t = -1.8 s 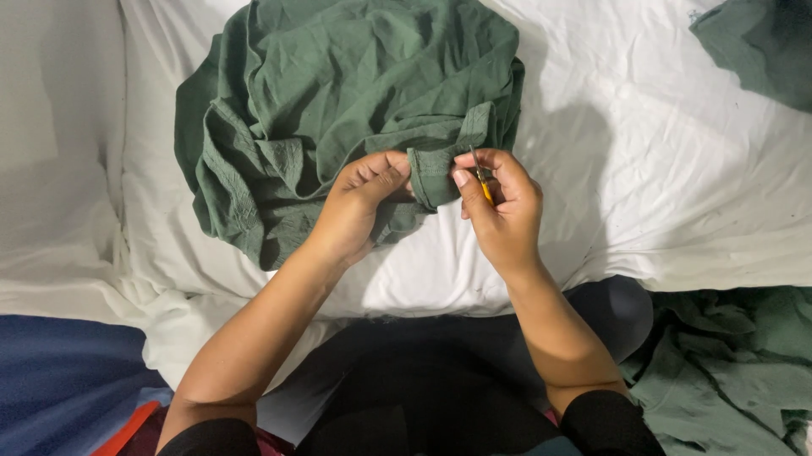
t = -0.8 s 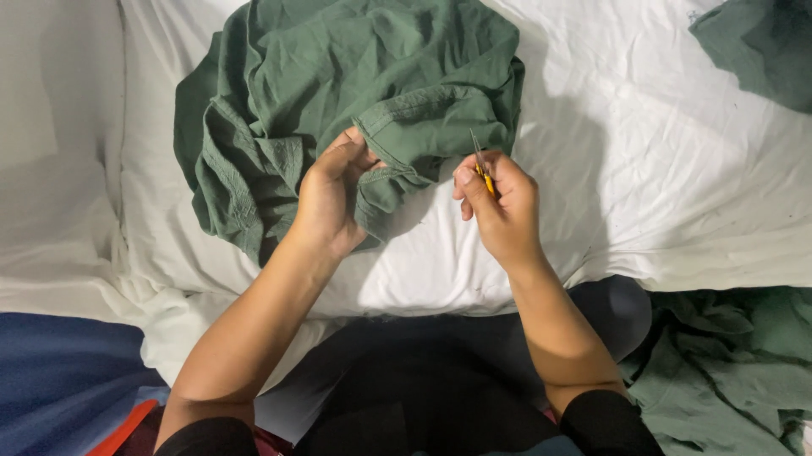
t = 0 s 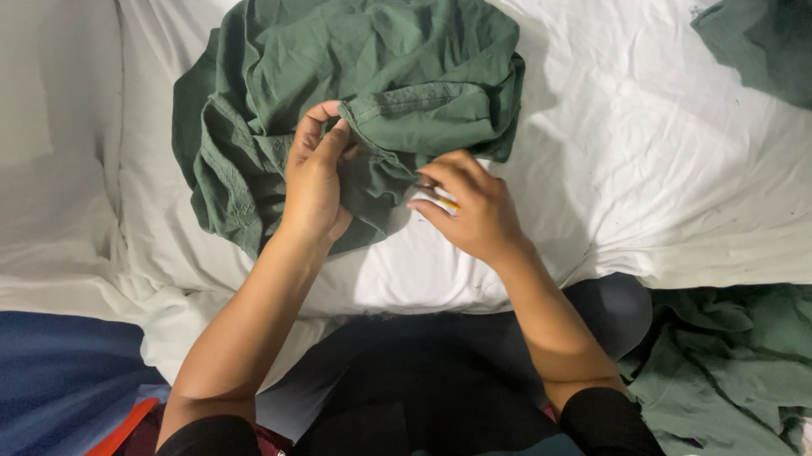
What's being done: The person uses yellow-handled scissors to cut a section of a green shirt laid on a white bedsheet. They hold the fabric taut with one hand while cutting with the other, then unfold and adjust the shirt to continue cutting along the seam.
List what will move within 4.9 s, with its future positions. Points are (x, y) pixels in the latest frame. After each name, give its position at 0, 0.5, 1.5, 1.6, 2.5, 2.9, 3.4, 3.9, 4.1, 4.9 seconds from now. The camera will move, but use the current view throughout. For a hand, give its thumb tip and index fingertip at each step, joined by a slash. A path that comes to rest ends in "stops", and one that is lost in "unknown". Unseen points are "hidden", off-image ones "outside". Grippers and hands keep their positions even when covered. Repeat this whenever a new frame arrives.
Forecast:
yellow-handled scissors: (444, 201) (464, 188) (446, 198) (437, 204) (427, 204) (493, 163) (487, 159) (537, 147) (561, 144) (501, 165)
left hand: (343, 124)/(345, 108) (417, 198)/(417, 157) (395, 150)/(397, 154) (392, 147)/(393, 152) (394, 159)/(397, 164) (459, 238)/(447, 254) (388, 194)/(384, 177) (355, 152)/(357, 144) (399, 217)/(405, 187) (348, 153)/(341, 172)
right hand: (415, 195)/(423, 173) (431, 174)/(435, 177) (452, 181)/(422, 195) (440, 187)/(413, 206) (429, 185)/(408, 204) (510, 148)/(465, 158) (467, 150)/(474, 140) (511, 131)/(505, 141) (548, 127)/(547, 136) (462, 163)/(458, 152)

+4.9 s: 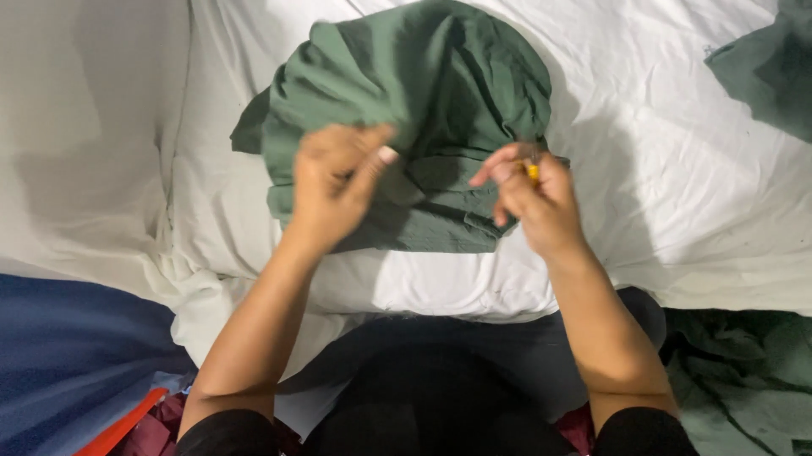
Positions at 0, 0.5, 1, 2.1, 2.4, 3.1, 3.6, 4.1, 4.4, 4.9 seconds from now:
green shirt: (409, 120) (426, 124) (432, 120) (427, 120) stops
yellow-handled scissors: (533, 170) (519, 148) (487, 175) (525, 165) (523, 167) (511, 174) (497, 181) (505, 186) (506, 184) (494, 209)
left hand: (398, 148)/(388, 166) (443, 200)/(429, 153) (426, 177)/(429, 167) (444, 190)/(427, 124) (428, 187)/(435, 135) (458, 187)/(453, 179) (457, 184)/(457, 152) (454, 194)/(452, 177) (454, 197)/(456, 173) (456, 206)/(451, 173)
right hand: (497, 166)/(492, 157) (491, 138)/(492, 141) (451, 186)/(465, 163) (517, 157)/(510, 139) (514, 159)/(507, 139) (490, 177)/(490, 157) (474, 189)/(475, 166) (467, 186)/(472, 174) (471, 184)/(474, 175) (461, 188)/(464, 180)

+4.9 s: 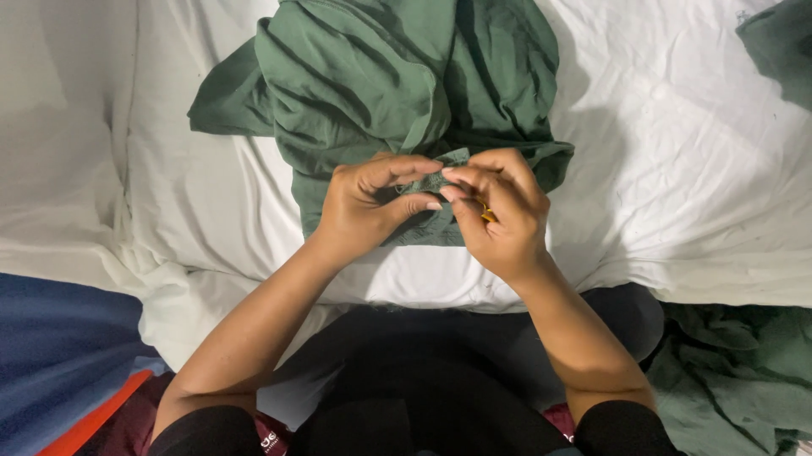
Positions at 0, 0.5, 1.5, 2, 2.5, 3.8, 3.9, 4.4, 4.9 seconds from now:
yellow-handled scissors: (485, 209) (479, 207) (459, 184) (456, 184) (457, 184) (463, 179) stops
left hand: (442, 203)/(437, 166) (443, 197)/(439, 174) (417, 173)/(415, 164) (420, 176)/(416, 171) (417, 170)/(413, 165) (413, 165)/(413, 160) stops

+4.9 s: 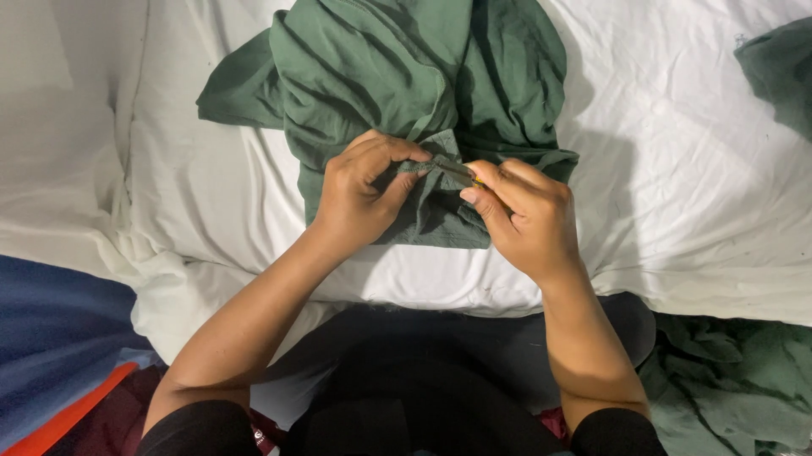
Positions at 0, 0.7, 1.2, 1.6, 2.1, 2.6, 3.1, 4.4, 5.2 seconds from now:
yellow-handled scissors: (475, 179) (469, 184) (506, 173) (487, 198) (524, 210) (529, 194) (496, 205) (481, 187) (470, 188)
left hand: (425, 163)/(425, 159) (425, 165)/(427, 160) (427, 172)/(427, 159) (443, 189)/(446, 177) (428, 177)/(429, 155) (434, 191)/(434, 163) (438, 184)/(439, 163) (417, 162)/(424, 178) (427, 169)/(434, 183)
right hand: (471, 187)/(469, 167) (467, 189)/(462, 172) (503, 175)/(487, 162) (455, 185)/(454, 176) (477, 210)/(483, 221) (496, 178)/(491, 187) (460, 196)/(468, 182) (473, 193)/(478, 159) (464, 196)/(466, 165)

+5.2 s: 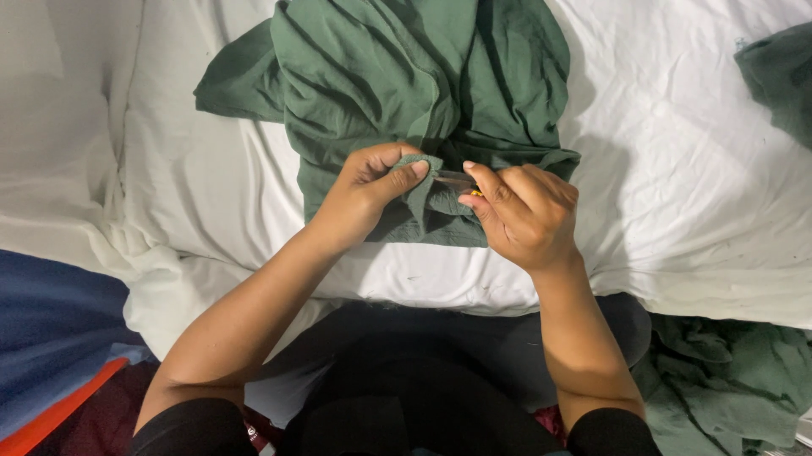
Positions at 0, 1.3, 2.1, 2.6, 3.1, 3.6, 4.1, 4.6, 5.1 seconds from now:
yellow-handled scissors: (473, 187) (474, 186) (485, 182) (493, 197) (507, 198) (530, 177) (499, 198) (546, 187) (557, 184)
left hand: (431, 167)/(437, 181) (428, 167)/(437, 182) (428, 170)/(436, 180) (444, 186)/(444, 186) (451, 190)/(449, 186) (422, 176)/(425, 148) (432, 189)/(437, 177) (433, 172)/(426, 166) (428, 169)/(429, 184)
right hand: (468, 195)/(470, 164) (468, 194)/(473, 166) (478, 192)/(484, 163) (469, 183)/(473, 180) (466, 203)/(471, 182) (507, 181)/(504, 184) (463, 201)/(480, 139) (511, 181)/(522, 181) (537, 177)/(533, 165)

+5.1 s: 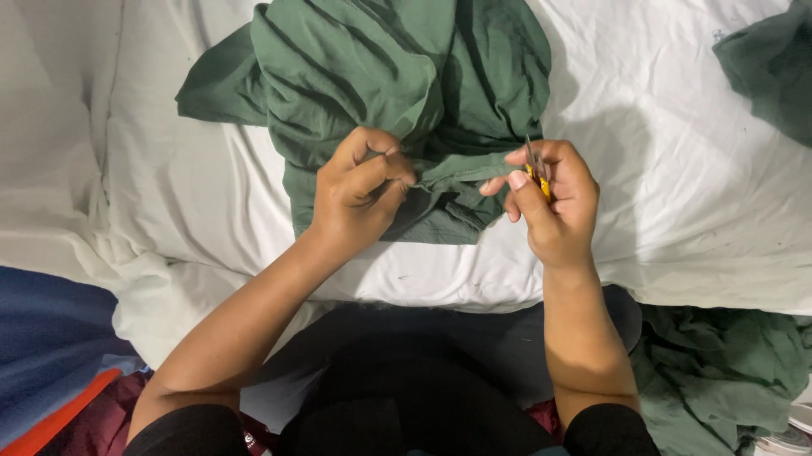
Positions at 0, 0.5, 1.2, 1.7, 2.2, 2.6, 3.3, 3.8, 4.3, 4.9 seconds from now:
yellow-handled scissors: (539, 177) (505, 181) (521, 178) (504, 176) (491, 209) (499, 209) (504, 200) (476, 201) (490, 184) (477, 195)
left hand: (412, 166)/(413, 182) (404, 157)/(394, 179) (424, 189)/(434, 142) (456, 219)/(453, 167) (447, 195)/(442, 185) (439, 198)/(432, 190) (440, 197)/(432, 191) (449, 203)/(442, 189) (433, 197)/(428, 185) (430, 194)/(429, 181)
right hand: (519, 172)/(515, 159) (478, 181)/(477, 153) (486, 178)/(483, 156) (466, 179)/(467, 165) (445, 200)/(455, 173) (475, 179)/(474, 185) (477, 178)/(481, 180) (455, 188)/(462, 192) (482, 194)/(473, 175) (469, 202)/(461, 181)

